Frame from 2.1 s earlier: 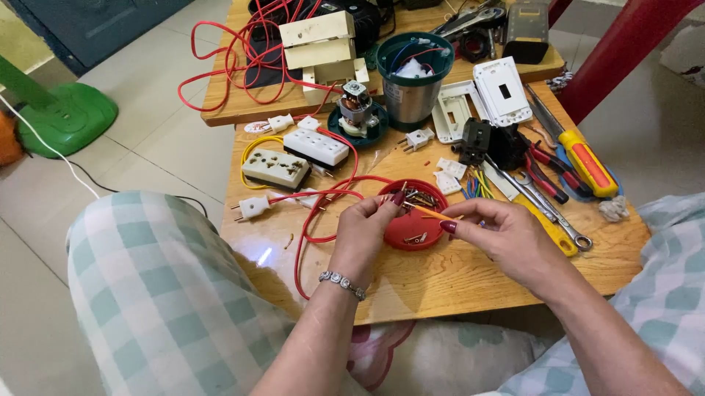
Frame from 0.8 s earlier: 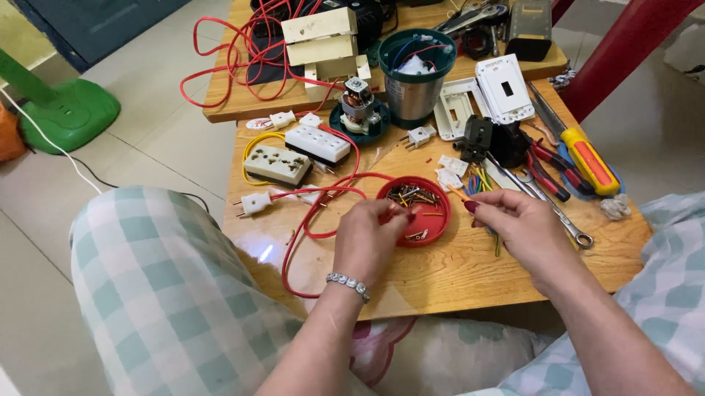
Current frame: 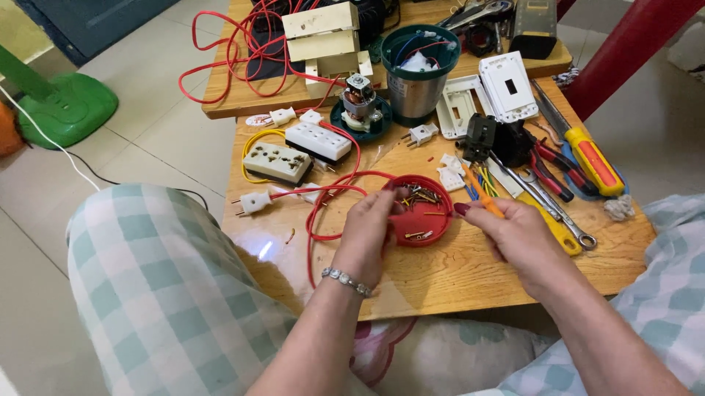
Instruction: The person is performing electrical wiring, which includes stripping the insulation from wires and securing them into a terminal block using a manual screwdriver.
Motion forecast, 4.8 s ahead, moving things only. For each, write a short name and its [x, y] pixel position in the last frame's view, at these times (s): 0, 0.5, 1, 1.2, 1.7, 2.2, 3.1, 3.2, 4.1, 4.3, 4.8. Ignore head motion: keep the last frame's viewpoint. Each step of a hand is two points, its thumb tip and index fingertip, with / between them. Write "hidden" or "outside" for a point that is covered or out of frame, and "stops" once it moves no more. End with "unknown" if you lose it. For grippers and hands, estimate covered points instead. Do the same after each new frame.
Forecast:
orange tester screwdriver: [484, 197] [427, 229] [479, 199] [474, 209] [473, 207] [478, 195] [538, 166] [537, 167] [486, 183] [439, 241] [454, 242]
short red power cord: [312, 275] [387, 274] [387, 268] [388, 270] [378, 294] [382, 295] [328, 281] [328, 282] [324, 283] [322, 277] [320, 274]
white two-pin plug: [254, 201] [254, 201] [254, 201] [254, 201] [270, 194] [292, 156] [499, 151] [499, 152] [426, 162] [412, 150] [426, 158]
left hand: [394, 196]/[406, 195] [377, 173]/[380, 169] [378, 183]/[362, 176] [381, 188]/[361, 176] [384, 192]/[361, 179] [385, 195]/[384, 168] [396, 226]/[411, 210] [398, 226]/[409, 212] [415, 189]/[411, 170] [407, 178]/[399, 160] [416, 184]/[410, 161]
right hand: [467, 214]/[465, 216] [412, 252]/[407, 250] [453, 214]/[454, 209] [460, 228]/[459, 227] [452, 225]/[463, 238] [460, 209]/[452, 205] [508, 177]/[504, 167] [507, 176]/[502, 167] [463, 199]/[465, 208] [432, 262]/[427, 266] [445, 271]/[451, 263]

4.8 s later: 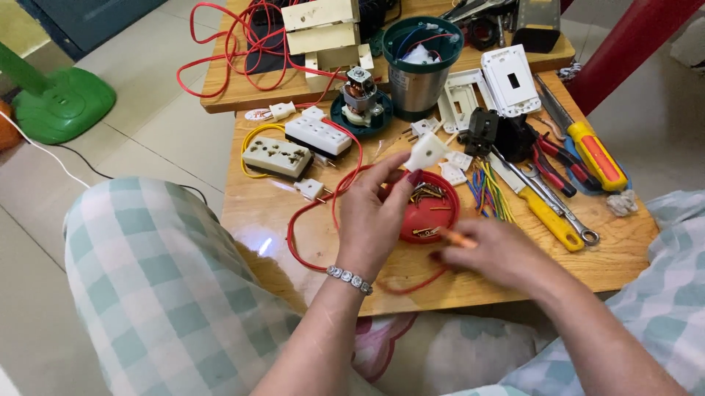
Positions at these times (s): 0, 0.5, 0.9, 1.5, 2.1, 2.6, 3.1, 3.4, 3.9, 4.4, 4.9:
orange tester screwdriver: [454, 236] [491, 197] [456, 189] [434, 201] [431, 204] [443, 222] [443, 222] [446, 224] [454, 217] [457, 220] [446, 217]
short red power cord: [319, 270] [313, 281] stops
white two-pin plug: [426, 152] [401, 161] [402, 170] [404, 177] [401, 181] [410, 188] [419, 195] [420, 194] [417, 188] [416, 190] [413, 193]
left hand: [416, 178]/[410, 155] [398, 190]/[389, 171] [400, 199]/[392, 177] [401, 203]/[394, 178] [399, 205]/[398, 181] [399, 208]/[401, 186] [407, 213]/[408, 194] stops
right hand: [445, 266]/[450, 258] [478, 214]/[477, 184] [461, 209]/[451, 179] [451, 223]/[437, 202] [451, 226]/[434, 204] [454, 224]/[435, 214] [455, 239]/[442, 227] [457, 244]/[450, 225] [464, 236]/[451, 217] [460, 236]/[449, 210] [473, 232]/[452, 239]

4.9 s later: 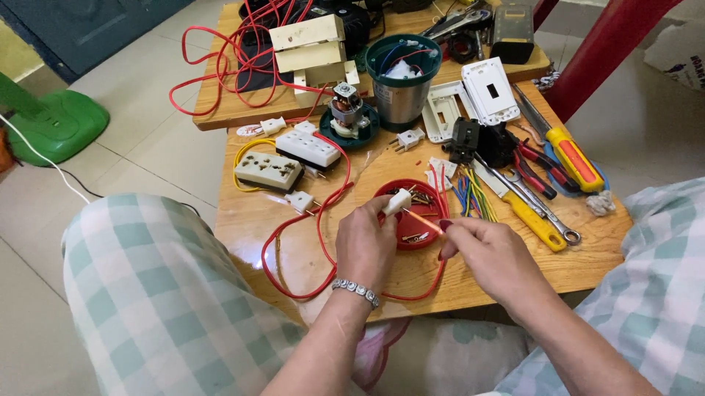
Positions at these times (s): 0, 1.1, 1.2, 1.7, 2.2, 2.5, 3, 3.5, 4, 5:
orange tester screwdriver: [430, 224] [430, 227] [431, 226] [431, 226] [434, 228] [439, 230] [433, 228] [443, 229] [442, 226] [443, 214]
left hand: [391, 220]/[393, 201] [392, 225]/[392, 205] [391, 225]/[391, 205] [391, 226]/[390, 205] [390, 225]/[390, 207] [391, 227]/[391, 210] [392, 225]/[390, 209] [394, 228]/[393, 212] [399, 234]/[395, 211] [391, 228]/[397, 204]
right hand: [456, 238]/[437, 246] [454, 236]/[440, 236] [455, 239]/[437, 246] [456, 243]/[439, 228] [452, 244]/[436, 230] [454, 243]/[437, 225] [452, 248]/[432, 230] [459, 247]/[443, 225] [461, 239]/[452, 227] [468, 239]/[453, 219]

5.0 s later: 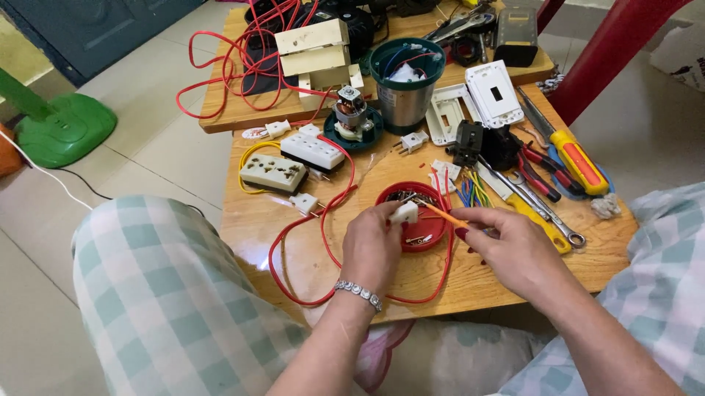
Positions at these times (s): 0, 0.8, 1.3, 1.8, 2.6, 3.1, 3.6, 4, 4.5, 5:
orange tester screwdriver: [447, 217] [446, 224] [438, 228] [438, 229] [436, 227] [433, 231] [433, 232] [433, 230] [440, 237] [445, 243]
left hand: [395, 230]/[401, 207] [392, 224]/[399, 203] [398, 228]/[396, 206] [397, 228]/[396, 207] [399, 227]/[398, 206] [396, 228]/[396, 206] [394, 229]/[396, 206] [400, 230]/[401, 209] [399, 230]/[402, 209] [395, 226]/[416, 207]
right hand: [472, 242]/[457, 221] [465, 246]/[453, 227] [464, 246]/[454, 232] [463, 247]/[454, 234] [461, 241]/[448, 232] [456, 247]/[439, 234] [456, 244]/[439, 245] [454, 250]/[441, 241] [456, 261]/[447, 240] [465, 259]/[454, 249]

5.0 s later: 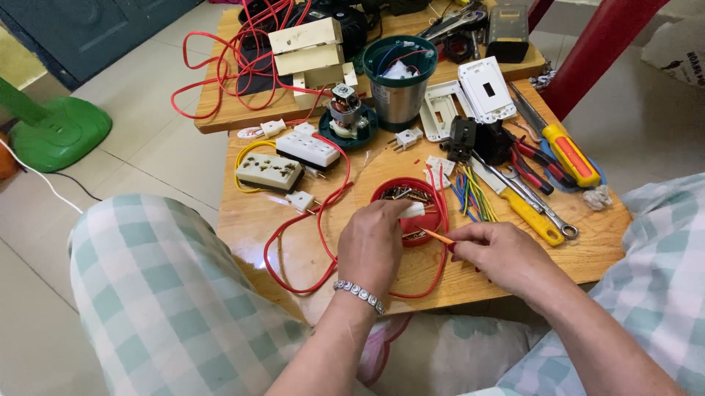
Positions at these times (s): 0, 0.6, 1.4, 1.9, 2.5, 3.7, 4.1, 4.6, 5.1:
orange tester screwdriver: [439, 238] [442, 231] [437, 219] [436, 218] [432, 215] [434, 224] [430, 225] [438, 230] [442, 233]
short red power cord: [301, 293] [301, 290] [305, 297] [308, 302] [307, 293] [312, 306] stops
white two-pin plug: [412, 209] [412, 199] [396, 194] [397, 196] [398, 190] [413, 208] [416, 209] [420, 218] [423, 220]
left hand: [390, 222]/[411, 202] [389, 214]/[405, 190] [391, 217]/[387, 187] [398, 215]/[387, 187] [391, 197]/[394, 192] [406, 227]/[407, 207] [406, 228]/[410, 208] [412, 236]/[415, 217] [415, 238]/[415, 221]
right hand: [460, 254]/[449, 244] [460, 243]/[455, 237] [459, 236]/[450, 226] [456, 235]/[444, 219] [455, 233]/[440, 217] [454, 242]/[438, 226] [445, 233]/[429, 222] [460, 239]/[444, 228] [465, 241]/[450, 232]

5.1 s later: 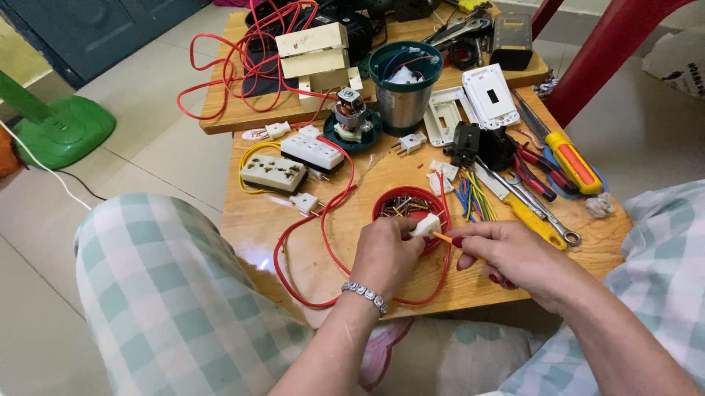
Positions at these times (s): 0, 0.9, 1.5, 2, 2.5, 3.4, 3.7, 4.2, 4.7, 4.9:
orange tester screwdriver: [445, 239] [467, 252] [485, 200] [481, 205] [489, 199] [482, 203] [487, 210] [475, 207] [477, 208] [515, 192]
white two-pin plug: [426, 225] [430, 228] [440, 209] [440, 216] [445, 218] [441, 220] [440, 226] [430, 209] [415, 204] [409, 202]
white plug cover half: hidden hidden hidden hidden hidden hidden hidden [430, 223] [429, 230] [461, 208]
left hand: [418, 243]/[418, 226] [423, 244]/[428, 223] [429, 230]/[436, 197] [442, 232]/[443, 205] [443, 234]/[443, 210] [427, 213]/[436, 210] [436, 219]/[440, 208] [415, 205]/[425, 210] [403, 209]/[421, 222] [408, 213]/[415, 210]
right hand: [468, 247]/[452, 237] [472, 243]/[457, 246] [461, 196]/[465, 209] [449, 206]/[456, 216] [461, 201]/[462, 206] [456, 196]/[452, 209] [454, 206]/[460, 212] [441, 209]/[445, 199] [444, 229]/[445, 200] [477, 210]/[482, 192]

